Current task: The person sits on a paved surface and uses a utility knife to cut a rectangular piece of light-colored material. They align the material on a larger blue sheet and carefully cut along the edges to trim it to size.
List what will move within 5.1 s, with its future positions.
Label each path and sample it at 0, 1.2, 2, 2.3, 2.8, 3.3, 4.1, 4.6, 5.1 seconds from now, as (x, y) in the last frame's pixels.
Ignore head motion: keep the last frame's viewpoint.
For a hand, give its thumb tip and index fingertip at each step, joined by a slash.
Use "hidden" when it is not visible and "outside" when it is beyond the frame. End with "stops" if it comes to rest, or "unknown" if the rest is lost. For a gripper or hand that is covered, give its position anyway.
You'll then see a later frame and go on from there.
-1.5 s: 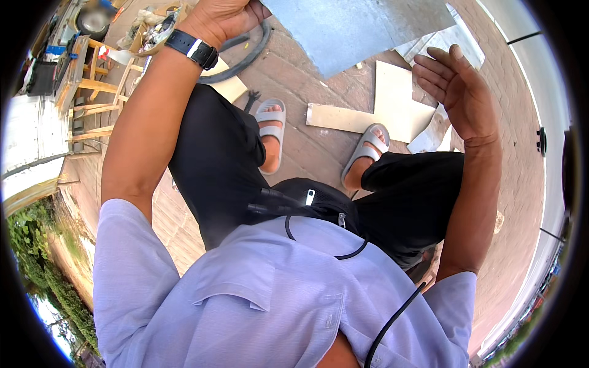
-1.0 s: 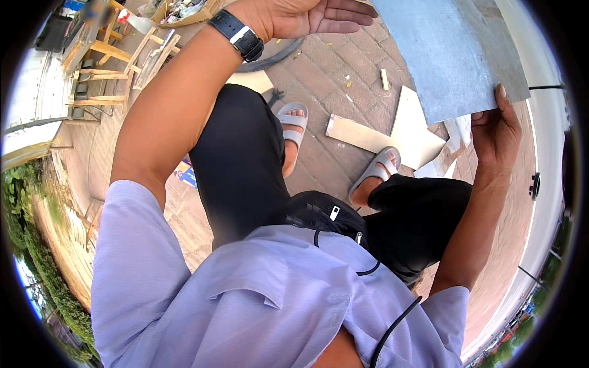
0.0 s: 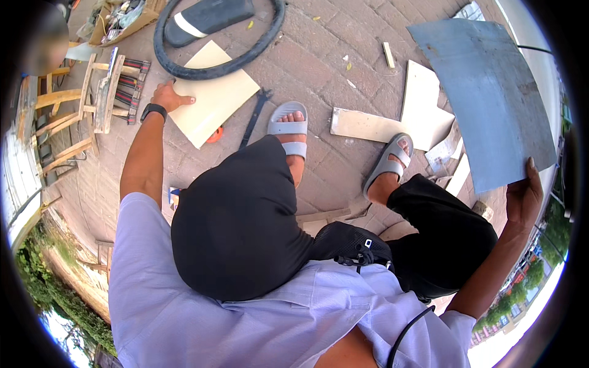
blue-gray rectangular metal sheet: (488, 97) (407, 108) (403, 104) (414, 108) (438, 120) (460, 150) (475, 165) (479, 183) (472, 175)
cream panel with notched corner: (210, 94) (96, 70) (379, 79) (339, 79) (282, 46) (230, 24) (319, 48) stops
L-shaped rusty metal sheet: (445, 152) (445, 152) (445, 152) (445, 152) (445, 152) (445, 152) (445, 152) (476, 121) (476, 101)
left hand: (190, 100)/(172, 85) (38, 90)/(34, 107) (361, 49)/(354, 43) (313, 53)/(307, 48) (251, 21)/(243, 26) (194, 29)/(196, 35) (374, 130)/(375, 110) (438, 149)/(432, 141) (441, 82)/(434, 78)
right hand: (531, 162)/(526, 150) (409, 143)/(403, 140) (411, 142)/(403, 142) (420, 139)/(413, 133) (444, 166)/(439, 157) (449, 183)/(448, 177) (461, 196)/(462, 189) (464, 210)/(465, 204) (461, 206)/(460, 199)

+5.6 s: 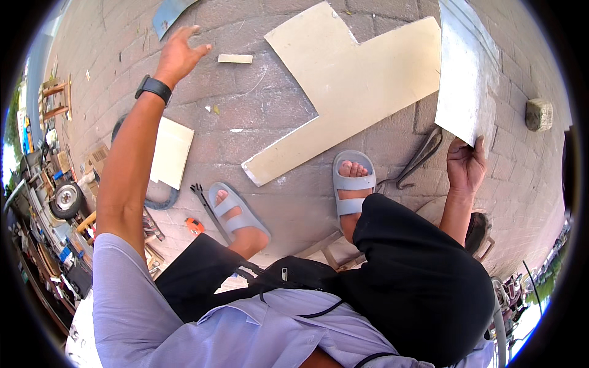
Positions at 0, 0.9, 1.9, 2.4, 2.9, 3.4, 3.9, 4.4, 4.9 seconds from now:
blue-gray rectangular metal sheet: (467, 74) (382, 75) (133, 106) (108, 162) (118, 180) (145, 166) (214, 130) (288, 105) (287, 99)
L-shaped rusty metal sheet: (171, 14) (205, 7) (205, 7) hidden hidden hidden hidden hidden hidden
small cream rectangular panel: (488, 109) (488, 109) (478, 98) (491, 92) (251, 109) (241, 114) (226, 112) (211, 111) (211, 111)
left hand: (206, 46)/(195, 25) (302, 50)/(327, 53) (102, 155)/(106, 145) (88, 220)/(86, 209) (97, 224)/(99, 212) (125, 201)/(126, 189) (186, 168)/(191, 153) (261, 133)/(264, 130) (287, 141)/(259, 110)
right hand: (482, 138)/(477, 126) (418, 118)/(406, 109) (471, 117)/(486, 113) (503, 113)/(505, 112) (285, 101)/(288, 100) (285, 124)/(284, 101) (339, 109)/(323, 113) (364, 124)/(366, 127) (366, 125)/(374, 122)

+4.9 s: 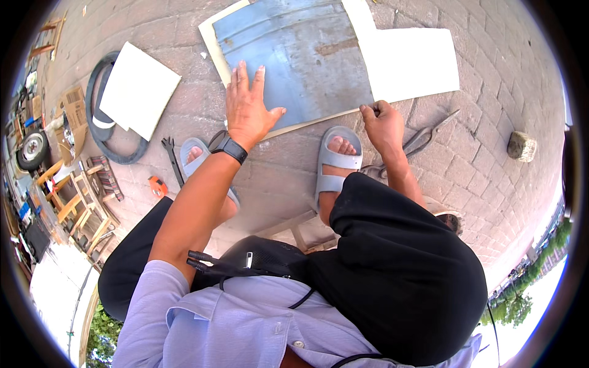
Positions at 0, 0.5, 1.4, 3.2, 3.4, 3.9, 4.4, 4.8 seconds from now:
blue-gray rectangular metal sheet: (296, 60) (288, 61) (227, 39) stops
cream panel with notched corner: (138, 90) (138, 90) (132, 92) (314, 76) (301, 83) (304, 78) (294, 77) (298, 78)
left hand: (280, 106)/(260, 67) (275, 105)/(260, 69) (128, 115)/(130, 112) (224, 73)/(221, 66) (236, 69)/(233, 58) (256, 91)/(252, 85) (262, 103)/(258, 98) (262, 103)/(258, 97)
right hand: (363, 108)/(370, 107) (352, 111)/(360, 94) (324, 134)/(327, 119) (377, 57)/(366, 48) (371, 29)/(358, 21) (341, 16)/(341, 15) (336, 38)/(345, 22) (342, 42)/(347, 33)

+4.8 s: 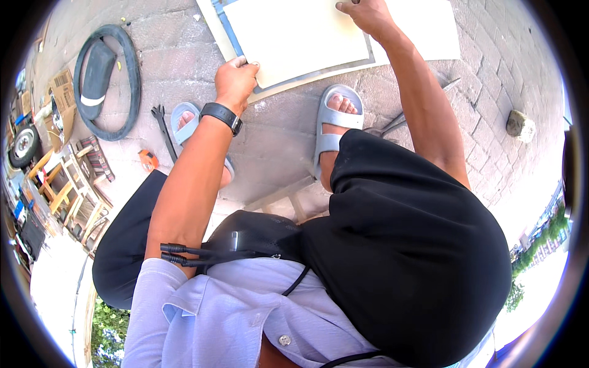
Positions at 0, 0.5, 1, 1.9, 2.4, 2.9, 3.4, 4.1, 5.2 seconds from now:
cream panel with notched corner: (296, 32) (294, 28) (292, 27) (297, 28) (296, 29) (296, 27) (295, 28) (296, 21) (285, 22)
left hand: (258, 63)/(253, 59) (258, 66)/(254, 65) (260, 69)/(251, 69) (264, 72)/(247, 62) (264, 73)/(247, 61) (266, 72)/(249, 64) (263, 70)/(251, 64) (224, 14)/(231, 8) (251, 52)/(252, 51)
right hand: (341, 4)/outside (354, 42)/(363, 31) (353, 43)/(362, 30) (355, 43)/(364, 31) (354, 43)/(364, 31) (356, 43)/(365, 30) (354, 42)/(363, 31) (354, 38)/(351, 32) (299, 61)/(299, 67)

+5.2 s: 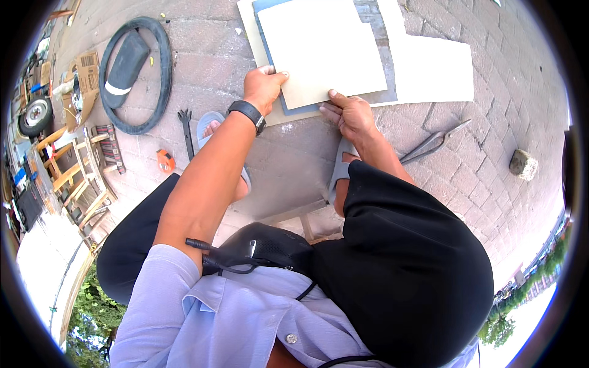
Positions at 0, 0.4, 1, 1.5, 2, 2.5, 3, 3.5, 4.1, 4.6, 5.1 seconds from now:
cream panel with notched corner: (322, 51) (321, 51) (322, 51) (322, 57) (330, 61) (331, 56) (329, 55) (330, 55) (329, 55) (336, 62) (332, 54)
left hand: (288, 73)/(287, 72) (286, 75)/(283, 73) (287, 75)/(280, 71) (285, 75)/(278, 72) (289, 73)/(281, 68) (292, 74)/(285, 73) (291, 74)/(275, 64) (324, 83)/(322, 31) (326, 85)/(325, 32) (329, 88)/(322, 32) (325, 85)/(324, 31)
right hand: (331, 90)/(329, 95) (334, 98)/(330, 107) (371, 89)/(385, 81) (371, 88)/(383, 82) (377, 86)/(387, 81) (380, 88)/(391, 82) (377, 86)/(387, 81) (375, 88)/(387, 75) (375, 89)/(384, 75) (378, 91)/(386, 76) (378, 97)/(384, 76)

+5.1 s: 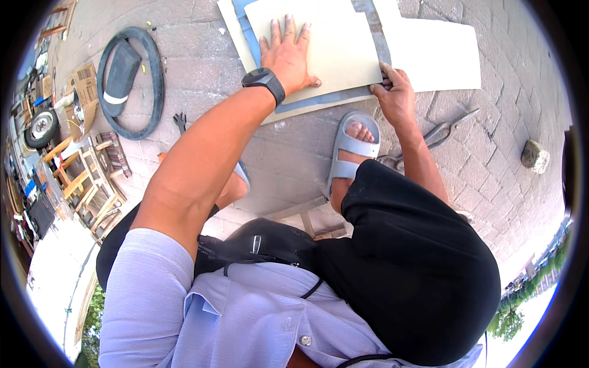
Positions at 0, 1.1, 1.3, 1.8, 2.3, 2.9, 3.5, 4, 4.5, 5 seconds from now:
right hand: (374, 87)/(380, 64) (371, 86)/(378, 62) (370, 86)/(378, 62) (369, 86)/(379, 62) (370, 85)/(379, 63) (367, 89)/(371, 68) (351, 99)/(356, 74) (341, 78)/(340, 51) stops

